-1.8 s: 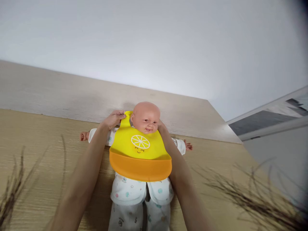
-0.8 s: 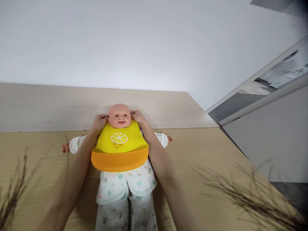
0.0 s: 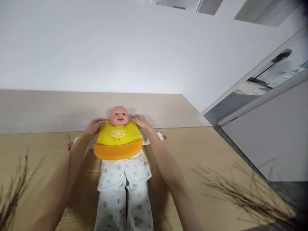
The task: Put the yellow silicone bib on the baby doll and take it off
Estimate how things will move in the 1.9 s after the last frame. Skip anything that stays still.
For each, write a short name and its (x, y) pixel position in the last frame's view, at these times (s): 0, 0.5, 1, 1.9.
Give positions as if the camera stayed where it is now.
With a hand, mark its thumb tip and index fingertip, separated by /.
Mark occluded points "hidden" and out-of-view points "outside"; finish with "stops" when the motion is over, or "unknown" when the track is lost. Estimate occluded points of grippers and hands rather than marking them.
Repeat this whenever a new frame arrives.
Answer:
left hand: (107, 123)/(107, 121) (109, 124)/(105, 122) (104, 130)/(103, 126) (106, 153)/(104, 146)
right hand: (132, 123)/(130, 119) (135, 126)/(134, 120) (135, 125)/(136, 120) (141, 150)/(139, 139)

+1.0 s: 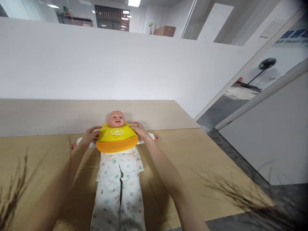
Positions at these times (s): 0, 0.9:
left hand: (103, 132)/(102, 128) (105, 150)/(104, 144)
right hand: (130, 127)/(131, 123) (135, 148)/(133, 139)

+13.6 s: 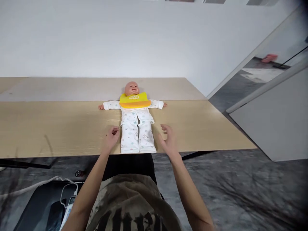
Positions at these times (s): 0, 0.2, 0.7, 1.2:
left hand: (117, 131)/(118, 129) (120, 127)/(118, 125) (115, 125)/(115, 126) (112, 114)/(113, 116)
right hand: (159, 133)/(161, 126) (151, 128)/(154, 121) unknown

